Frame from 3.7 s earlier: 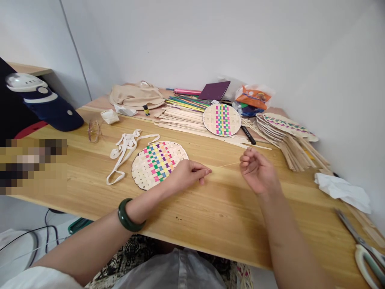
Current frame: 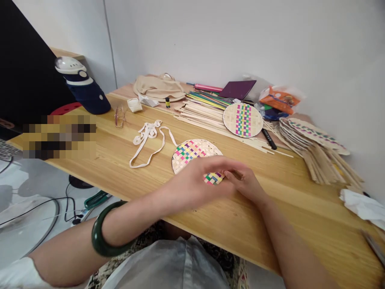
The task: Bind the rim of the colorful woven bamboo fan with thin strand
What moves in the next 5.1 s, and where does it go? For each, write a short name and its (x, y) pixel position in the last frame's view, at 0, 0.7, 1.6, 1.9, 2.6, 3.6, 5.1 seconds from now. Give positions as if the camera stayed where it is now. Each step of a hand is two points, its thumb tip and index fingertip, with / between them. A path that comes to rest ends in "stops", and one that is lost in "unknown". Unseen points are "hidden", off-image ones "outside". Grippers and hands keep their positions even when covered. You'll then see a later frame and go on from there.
round colorful woven bamboo fan: (197, 159) (199, 165) (215, 184) (212, 182) (208, 184) (215, 182) (208, 182)
white binding strip: (148, 141) (148, 141) (146, 135) (148, 134) (150, 135) (153, 135) (154, 135)
left hand: (234, 188)/(244, 174) (183, 153)/(176, 138) (213, 159)/(219, 145) (213, 162)/(219, 150) (213, 156)/(221, 161) (208, 156)/(215, 159) (216, 159)/(215, 164)
right hand: (224, 171)/(223, 173) (224, 172)/(220, 174) (248, 149)/(246, 152) (237, 160)/(234, 164) (226, 171)/(223, 176) (231, 166)/(227, 169) (225, 169)/(219, 170)

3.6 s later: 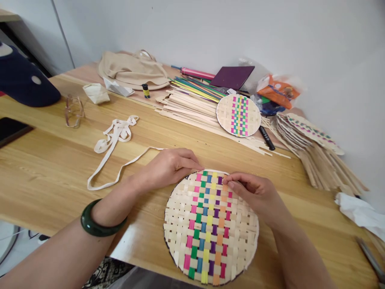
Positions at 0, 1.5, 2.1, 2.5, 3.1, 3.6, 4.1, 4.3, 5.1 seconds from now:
round colorful woven bamboo fan: (211, 227) (201, 229) stops
needle with thin yellow thread: (225, 181) (217, 184) (214, 184) (214, 184) (213, 185) (220, 183) (215, 184) stops
left hand: (199, 170)/(208, 173) (209, 173)/(208, 178) (209, 175)/(207, 178) (209, 172)/(211, 173) (210, 180)/(208, 182) (208, 179)/(206, 183) (209, 173)/(209, 175) (209, 174)/(208, 177) (208, 175)/(206, 180)
right hand: (228, 183)/(223, 184) (221, 187)/(214, 188) (219, 187)/(213, 188) (219, 187)/(213, 188) (218, 188)/(212, 189) (223, 188)/(218, 188) (218, 188)/(215, 188) stops

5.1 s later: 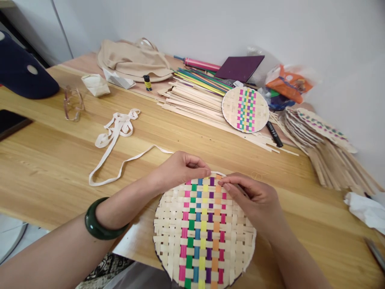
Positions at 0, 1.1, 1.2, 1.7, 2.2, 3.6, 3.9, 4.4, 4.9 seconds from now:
round colorful woven bamboo fan: (205, 231) (210, 236) (211, 237) (210, 240) (226, 246) (212, 240) (208, 236) (207, 234) (209, 239)
needle with thin yellow thread: (220, 181) hidden hidden hidden hidden hidden hidden hidden (230, 176)
left hand: (214, 173)/(212, 177) (215, 178)/(214, 181) (216, 179)/(215, 182) (216, 182)/(216, 185) (220, 185)/(221, 187) (216, 181)/(214, 184) (215, 178)/(215, 174) (214, 174)/(212, 176) (217, 180)/(214, 184)
right hand: (224, 185)/(220, 185) (232, 174)/(226, 173) (227, 177)/(221, 177) (223, 188)/(214, 182) (223, 193)/(217, 185) (233, 177)/(231, 188) (225, 184)/(224, 193) (227, 183)/(225, 190) (234, 178)/(230, 179)

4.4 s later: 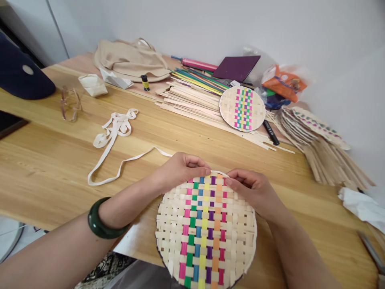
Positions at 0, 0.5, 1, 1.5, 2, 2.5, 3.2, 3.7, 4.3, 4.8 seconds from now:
round colorful woven bamboo fan: (206, 230) (208, 235) (206, 239) (205, 225) (199, 213) (200, 219) (204, 228) (204, 229) (203, 230) (205, 237)
needle with thin yellow thread: hidden (228, 173) (217, 183) (259, 188) (283, 183) (295, 180) (218, 173) (218, 175) (218, 174) (214, 179)
left hand: (213, 172)/(211, 174) (215, 178)/(213, 181) (216, 185)/(215, 188) (210, 172)/(208, 174) (201, 163)/(199, 166) (205, 167)/(202, 170) (210, 174)/(209, 177) (210, 174)/(209, 178) (210, 174)/(208, 178) (212, 183)/(211, 185)
right hand: (225, 180)/(224, 187) (232, 175)/(227, 176) (221, 188)/(218, 192) (293, 202)/(282, 208) unknown

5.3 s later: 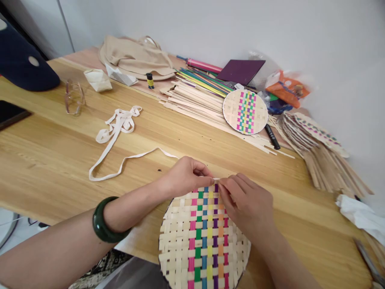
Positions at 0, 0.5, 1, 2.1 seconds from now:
round colorful woven bamboo fan: (205, 238) (200, 223) (199, 221) (204, 238)
needle with thin yellow thread: (217, 180) (269, 170) (292, 199) (266, 231)
left hand: (215, 182)/(214, 185) (208, 170)/(206, 172) (205, 168)/(204, 169) (219, 189)/(219, 190)
right hand: (223, 182)/(221, 187) (325, 169)/(317, 166) (329, 229)/(314, 225) (225, 182)/(228, 195)

